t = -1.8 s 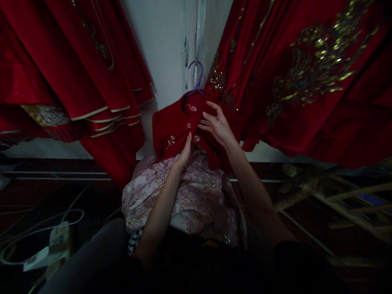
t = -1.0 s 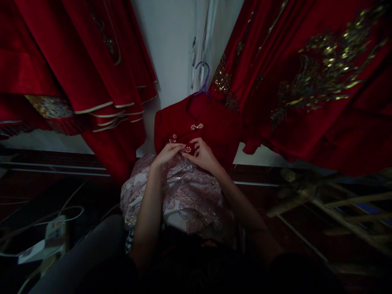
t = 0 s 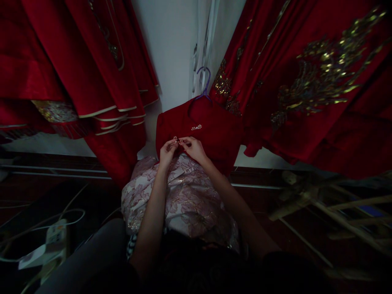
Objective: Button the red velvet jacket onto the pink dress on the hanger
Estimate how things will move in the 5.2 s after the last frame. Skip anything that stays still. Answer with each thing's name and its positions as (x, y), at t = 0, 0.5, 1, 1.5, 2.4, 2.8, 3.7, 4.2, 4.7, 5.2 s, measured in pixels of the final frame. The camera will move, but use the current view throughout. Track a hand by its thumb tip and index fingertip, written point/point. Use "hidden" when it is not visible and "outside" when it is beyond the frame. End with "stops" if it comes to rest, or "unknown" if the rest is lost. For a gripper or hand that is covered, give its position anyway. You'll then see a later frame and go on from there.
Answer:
left hand: (178, 145)/(176, 141) (179, 144)/(178, 141) (176, 145)/(177, 143) (174, 156)/(171, 151) (189, 170)/(188, 162) (188, 165)/(189, 160) (189, 161)/(187, 162) (188, 164)/(184, 158) (191, 164)/(188, 160) (191, 162)/(189, 159)
right hand: (182, 143)/(178, 139) (182, 142)/(178, 139) (185, 143)/(181, 142) (197, 158)/(196, 153) (204, 152)/(207, 151) (192, 163)/(194, 161) (193, 158)/(192, 157) (199, 160)/(201, 153) (195, 161)/(195, 157) (194, 163)/(194, 159)

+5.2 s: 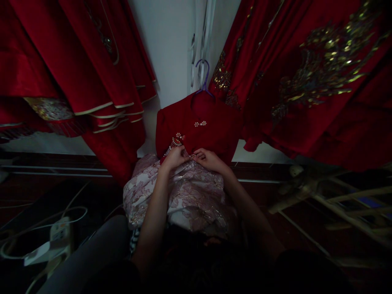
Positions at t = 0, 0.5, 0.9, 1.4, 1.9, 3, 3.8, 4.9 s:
left hand: (191, 158)/(189, 155) (192, 159)/(186, 157) (193, 160)/(186, 158) (193, 160)/(186, 159) (193, 158)/(188, 156) (182, 139)/(184, 139) (180, 139)/(181, 138) (202, 123)/(206, 121)
right hand: (194, 159)/(194, 155) (194, 160)/(193, 156) (193, 160)/(193, 156) (193, 160)/(193, 156) (193, 159)/(193, 156) (190, 160)/(193, 157) (193, 163)/(196, 160) (214, 126)/(211, 122)

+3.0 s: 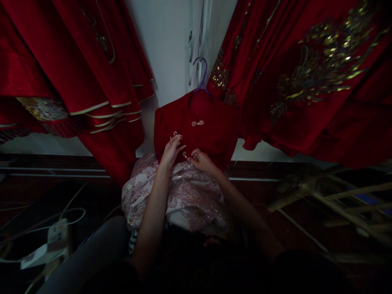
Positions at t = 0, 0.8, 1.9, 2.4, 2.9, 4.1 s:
red velvet jacket: (197, 127) (196, 128) (198, 132) (199, 114) (197, 120) (163, 149)
pink brocade dress: (179, 194) (179, 194) (179, 194) (179, 194) (179, 194) (188, 186)
left hand: (181, 139)/(182, 138) (179, 139)/(180, 137) (200, 123)/(204, 121) (167, 115)/(164, 98) (159, 124)/(158, 124) (174, 128)/(173, 130)
right hand: (189, 160)/(192, 156) (192, 163)/(194, 160) (212, 125)/(210, 121) (215, 110)/(220, 114) (237, 115)/(232, 116) (237, 130)/(236, 132)

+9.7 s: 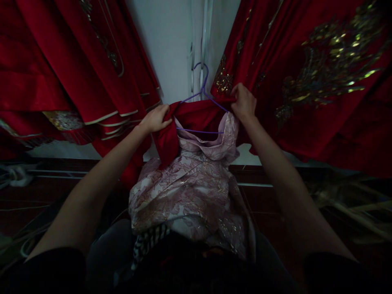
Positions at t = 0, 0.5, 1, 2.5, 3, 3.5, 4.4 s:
red velvet jacket: (195, 118) (202, 120) (200, 126) (200, 124) (199, 125) (201, 122) (202, 122)
left hand: (171, 121)/(170, 115) (176, 126)/(174, 117) (174, 119)/(172, 112) (197, 132)/(193, 129) (195, 135)/(194, 134) (198, 136)/(198, 134) (201, 135)/(202, 136)
right hand: (233, 99)/(232, 93) (256, 126)/(252, 120) (190, 131)/(187, 128) (204, 138)/(198, 126) (201, 132)/(200, 131) (204, 131)/(200, 129) (205, 133)/(203, 121)

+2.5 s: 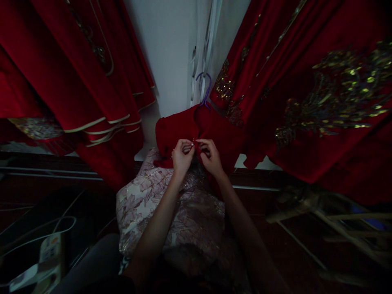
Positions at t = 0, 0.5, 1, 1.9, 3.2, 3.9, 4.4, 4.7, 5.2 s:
left hand: (195, 146)/(191, 143) (193, 150)/(192, 148) (197, 152)/(197, 149) (200, 150)/(200, 151) (184, 156)/(178, 149) (180, 154)/(179, 149) (181, 156)/(180, 151) (181, 155)/(180, 152) (170, 162)/(172, 162)
right hand: (202, 153)/(198, 142) (200, 148)/(199, 146) (204, 148)/(200, 146) (204, 149)/(203, 137) (205, 178)/(203, 168) (186, 150)/(187, 148) (185, 151)/(185, 151) (185, 152)/(185, 151) (196, 171)/(196, 168)

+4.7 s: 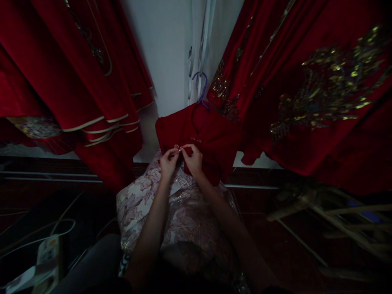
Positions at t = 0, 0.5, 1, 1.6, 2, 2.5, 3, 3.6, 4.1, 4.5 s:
left hand: (179, 152)/(179, 150) (169, 160)/(171, 160) (180, 174)/(180, 168) (193, 171)/(186, 168) (192, 172)/(189, 172) (191, 172)/(190, 172) (193, 172)/(191, 172) stops
right hand: (184, 149)/(183, 148) (194, 169)/(195, 165) (187, 177)/(187, 172) (197, 166)/(199, 162) (195, 170)/(194, 166) (195, 169)/(194, 167) (196, 169)/(195, 166) (197, 168)/(196, 166) (206, 163)/(205, 162) (199, 171)/(198, 166)

